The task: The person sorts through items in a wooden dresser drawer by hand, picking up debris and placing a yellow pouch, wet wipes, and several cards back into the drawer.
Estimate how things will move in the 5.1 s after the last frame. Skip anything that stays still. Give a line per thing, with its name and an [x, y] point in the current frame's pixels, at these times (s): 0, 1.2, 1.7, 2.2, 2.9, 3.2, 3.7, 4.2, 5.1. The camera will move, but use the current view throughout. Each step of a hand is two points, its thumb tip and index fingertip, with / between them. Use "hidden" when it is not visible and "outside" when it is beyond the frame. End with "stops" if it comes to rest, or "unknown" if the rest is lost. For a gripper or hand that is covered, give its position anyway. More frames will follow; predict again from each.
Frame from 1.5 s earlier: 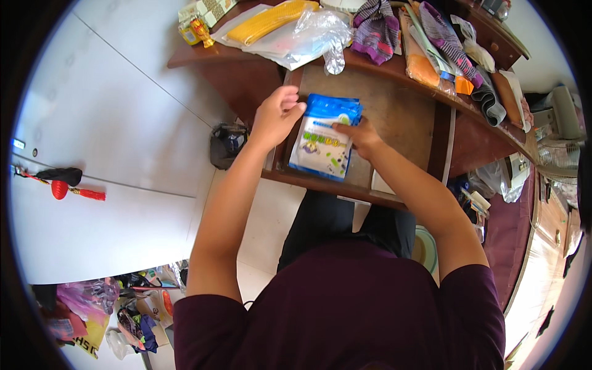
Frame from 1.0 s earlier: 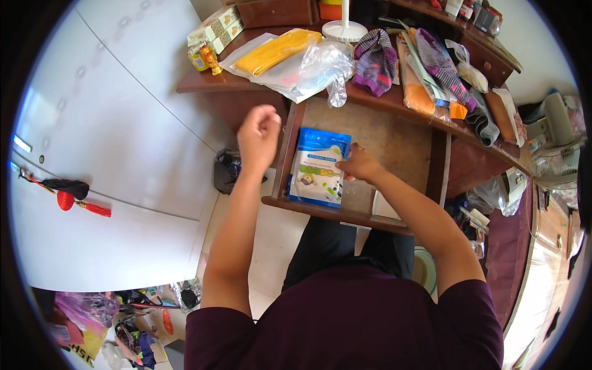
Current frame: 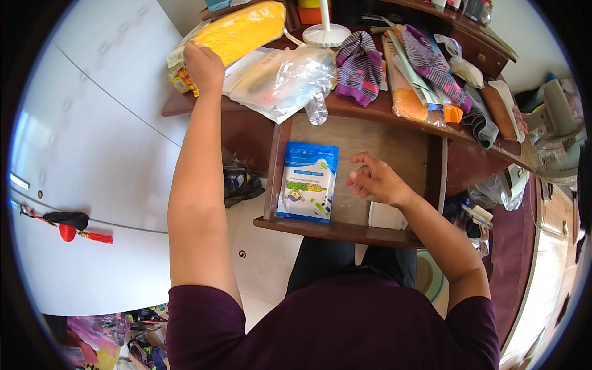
yellow pouch: [237, 33] [368, 159] [371, 143] [342, 136] [328, 136] [328, 141] [323, 129] stops
crumpled clear plastic: [310, 79] [310, 79] [310, 79] [310, 79] [310, 79] [310, 79] [310, 79] [298, 77] [400, 42]
left hand: [203, 44]/[197, 44] [306, 127]/[319, 135] [334, 151]/[356, 162] [326, 120]/[326, 115] [319, 105]/[318, 85] [319, 110]/[314, 96] [318, 151]/[321, 140] [288, 113]/[282, 87] [227, 84]/[214, 89]
right hand: [354, 175]/[354, 165] [404, 158]/[394, 156] [391, 143]/[385, 140] [356, 137]/[356, 136] [330, 125]/[346, 113] [331, 129]/[339, 118] [339, 150]/[338, 138] [314, 93]/[305, 77] [307, 61]/[283, 50]

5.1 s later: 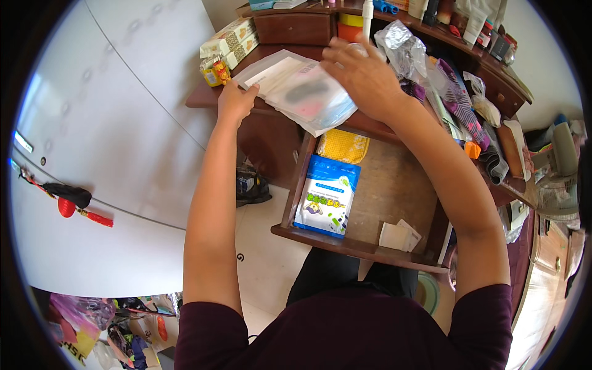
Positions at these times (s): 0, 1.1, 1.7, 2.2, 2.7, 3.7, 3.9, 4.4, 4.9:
frosted zip bags with cards: [298, 90] [299, 86] [275, 63] [323, 113] [369, 168] [385, 208] [387, 215] [395, 171] [403, 182]
left hand: [259, 84]/[243, 86] [275, 73]/[270, 62] [241, 54]/[245, 44] [286, 89]/[303, 82] [330, 140]/[356, 138] [366, 195]/[369, 182] [364, 200]/[369, 194] [389, 157]/[374, 146] [389, 173]/[378, 163]
right hand: [347, 76]/[326, 61] [335, 94]/[315, 84] [340, 92]/[316, 71] [380, 149]/[363, 130] [404, 198]/[397, 185] [419, 218]/[410, 200] [413, 220]/[409, 207] [423, 179]/[438, 164] [412, 170]/[415, 151]

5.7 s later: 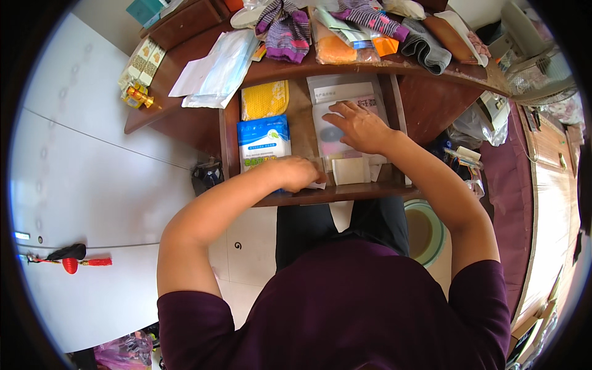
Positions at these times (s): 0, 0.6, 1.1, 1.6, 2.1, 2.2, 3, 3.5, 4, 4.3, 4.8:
frosted zip bags with cards: [342, 120] [348, 133] [349, 144] stops
small white printed cards: [316, 183] [326, 161] [336, 112] [361, 113] hidden hidden hidden hidden [356, 116] stops
pack of face masks: [224, 68] [224, 68] [224, 68] [224, 68] [224, 68] [224, 68] [213, 29] [248, 117] [301, 156] [323, 134] [329, 91]
left hand: [299, 184]/[321, 179] [317, 161]/[323, 154] [334, 115]/[335, 104] [354, 118]/[358, 101] [216, 96]/[208, 87] [208, 88]/[195, 78] [180, 93]/[179, 90] [188, 107]/[245, 92] [288, 155]/[295, 145] [303, 131]/[309, 130] [320, 94]/[318, 89]
right hand: [344, 136]/[329, 116] [355, 139]/[346, 116] [360, 147]/[356, 130] [366, 154]/[359, 136] [284, 117]/[269, 98] [257, 104]/[238, 86] [233, 43]/[228, 29] [288, 119]/[261, 108] [333, 158]/[331, 139] [334, 128]/[333, 124] [338, 87]/[347, 85]

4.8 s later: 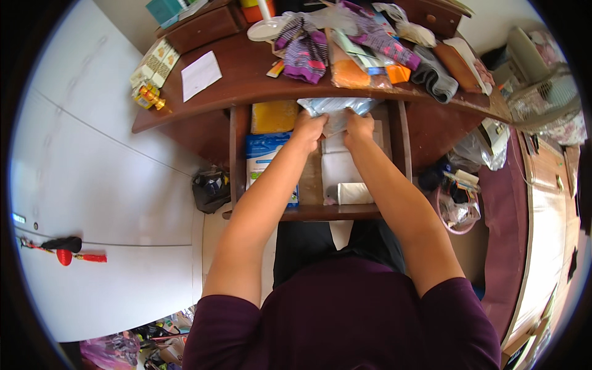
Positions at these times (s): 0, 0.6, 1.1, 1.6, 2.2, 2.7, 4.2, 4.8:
crumpled clear plastic: [331, 18] [331, 18] [331, 18] [331, 18] [331, 18] [295, 35] hidden hidden
purple striped sock: [304, 51] [304, 51] [304, 51] [304, 51] [295, 38] [269, 34] [195, 82] [195, 82]
purple striped sock: [381, 40] [381, 40] [381, 40] [381, 40] [371, 27] [277, 14] [239, 63] [239, 63]
pale orange insoles in clear wrapper: [349, 68] [349, 68] [349, 68] [349, 68] [349, 68] [349, 68] [364, 60] [313, 19]
bright orange insole packet: [398, 73] [398, 73] [398, 73] [398, 73] [398, 73] [398, 73] [383, 15] [412, 12]
left hand: [329, 114]/[327, 108] [323, 82]/[313, 74] [326, 80]/[312, 66] [317, 117]/[318, 109] [309, 56]/[304, 39] [265, 22]/[264, 13] [357, 47]/[349, 49] [303, 8]/[300, 8]
right hand: [346, 108]/[355, 107] [344, 111]/[349, 96] [340, 108]/[348, 93] [372, 95]/[371, 85] [407, 50]/[393, 32] [289, 12]/[279, 1] [393, 35]/[394, 18] [414, 18]/[413, 7]

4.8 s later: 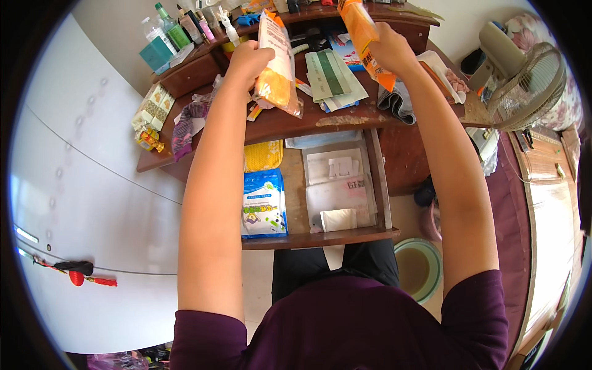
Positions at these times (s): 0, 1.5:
pale orange insoles in clear wrapper: [276, 65] [297, 198]
bright orange insole packet: [364, 39] [313, 144]
left hand: [270, 52]/[269, 51] [290, 179]/[299, 175]
right hand: [374, 41]/[374, 29] [309, 182]/[311, 179]

